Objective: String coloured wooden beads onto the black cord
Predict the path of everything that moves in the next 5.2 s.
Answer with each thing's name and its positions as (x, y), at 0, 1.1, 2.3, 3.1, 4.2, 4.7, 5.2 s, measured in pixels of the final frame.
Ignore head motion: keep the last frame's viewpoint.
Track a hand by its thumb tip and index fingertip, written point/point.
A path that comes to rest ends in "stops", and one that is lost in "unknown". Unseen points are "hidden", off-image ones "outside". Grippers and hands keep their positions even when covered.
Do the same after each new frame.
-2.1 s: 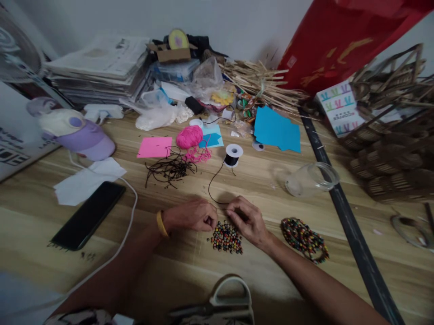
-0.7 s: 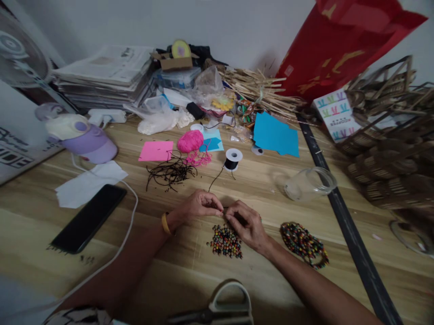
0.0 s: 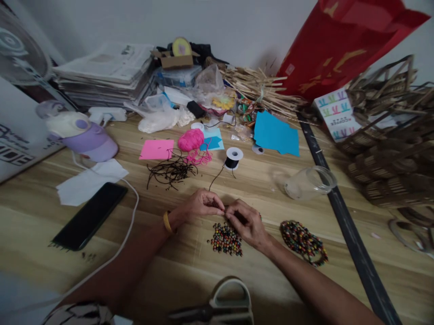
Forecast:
black cord strung with coloured beads: (225, 212) (225, 210) (225, 211) (225, 211) (225, 211) (224, 212) (235, 216)
right hand: (228, 215)/(227, 219) (228, 215)/(227, 219) (228, 216)/(227, 219) (228, 216)/(226, 220) (225, 217)/(227, 217) (227, 217)/(225, 217) (256, 196)/(249, 204)

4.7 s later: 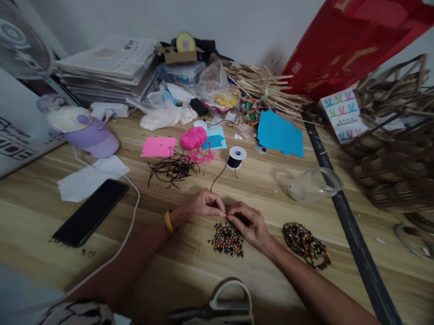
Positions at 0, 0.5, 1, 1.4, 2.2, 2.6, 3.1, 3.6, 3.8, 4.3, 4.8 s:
black cord strung with coloured beads: (227, 212) (238, 217) (243, 220) (237, 217) (226, 213) (224, 207) (225, 206) (226, 208) stops
small wooden bead: hidden hidden hidden hidden hidden hidden (210, 235) (221, 215) (224, 209) (226, 211) (227, 212)
left hand: (226, 218)/(224, 215) (229, 220)/(223, 217) (227, 213)/(222, 212) (226, 210)/(223, 209) (226, 214)/(224, 214) (216, 234)/(214, 234) (207, 237)/(208, 246) (219, 217)/(220, 216) (225, 213)/(223, 210) (226, 215)/(226, 211) (226, 216)/(227, 211)
right hand: (229, 218)/(227, 217) (260, 196)/(252, 205) (278, 186)/(271, 195) (240, 204)/(240, 201) (229, 215)/(226, 217) (231, 218)/(227, 218) stops

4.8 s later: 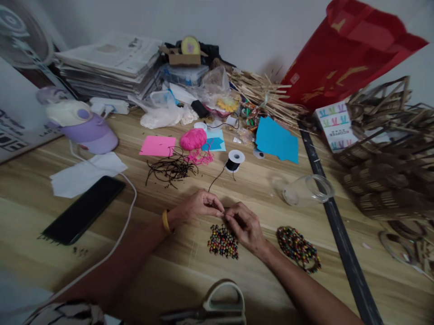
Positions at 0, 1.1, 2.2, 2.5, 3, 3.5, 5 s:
black cord strung with coloured beads: (224, 212) (224, 212) (224, 213) (224, 213) (224, 213) (223, 213) (237, 221)
right hand: (229, 217)/(227, 221) (228, 218)/(225, 220) (227, 218)/(224, 221) (224, 220)/(225, 218) (225, 220)/(224, 220) (224, 220)/(224, 219) (255, 214)/(255, 218)

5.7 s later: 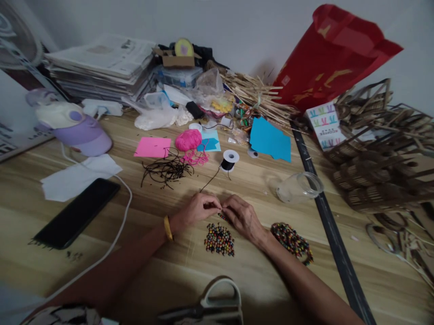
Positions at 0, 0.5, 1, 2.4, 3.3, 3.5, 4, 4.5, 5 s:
right hand: (224, 209)/(222, 211) (225, 216)/(227, 212) (236, 219)/(235, 212) (237, 214)/(235, 216) (229, 216)/(229, 216) (225, 217)/(224, 215) (221, 217)/(223, 215) stops

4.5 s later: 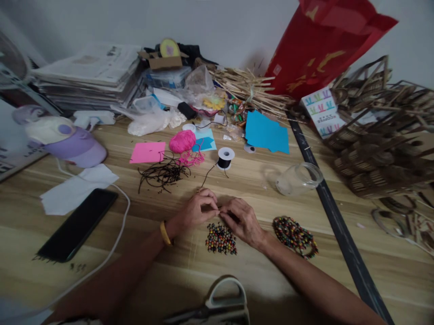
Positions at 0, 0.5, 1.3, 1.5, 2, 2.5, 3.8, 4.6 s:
small wooden bead: hidden hidden hidden hidden (209, 225) (213, 223) (220, 211) (220, 211)
left hand: (219, 212)/(216, 215) (219, 212)/(217, 215) (210, 224)/(211, 229) (210, 224)/(211, 229) (206, 225)/(208, 232) (210, 223)/(212, 227) (219, 214)/(219, 211) (220, 214)/(219, 211)

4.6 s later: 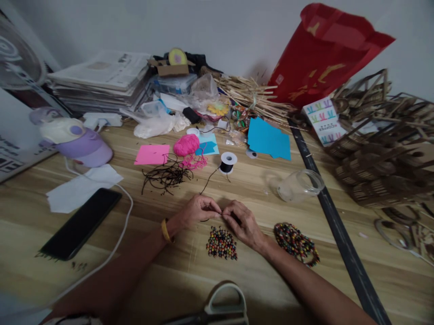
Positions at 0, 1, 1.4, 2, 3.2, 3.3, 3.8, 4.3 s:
left hand: (222, 218)/(221, 215) (221, 219)/(220, 215) (220, 219)/(220, 215) (221, 216)/(220, 217) (220, 215)/(219, 215) (220, 214)/(218, 215) (220, 218)/(219, 215) (221, 229)/(220, 231)
right hand: (226, 216)/(224, 219) (224, 218)/(223, 219) (223, 219)/(223, 220) (224, 217)/(223, 218) (223, 218)/(222, 219) (224, 218)/(222, 219) (227, 213)/(225, 215) (230, 207)/(230, 210)

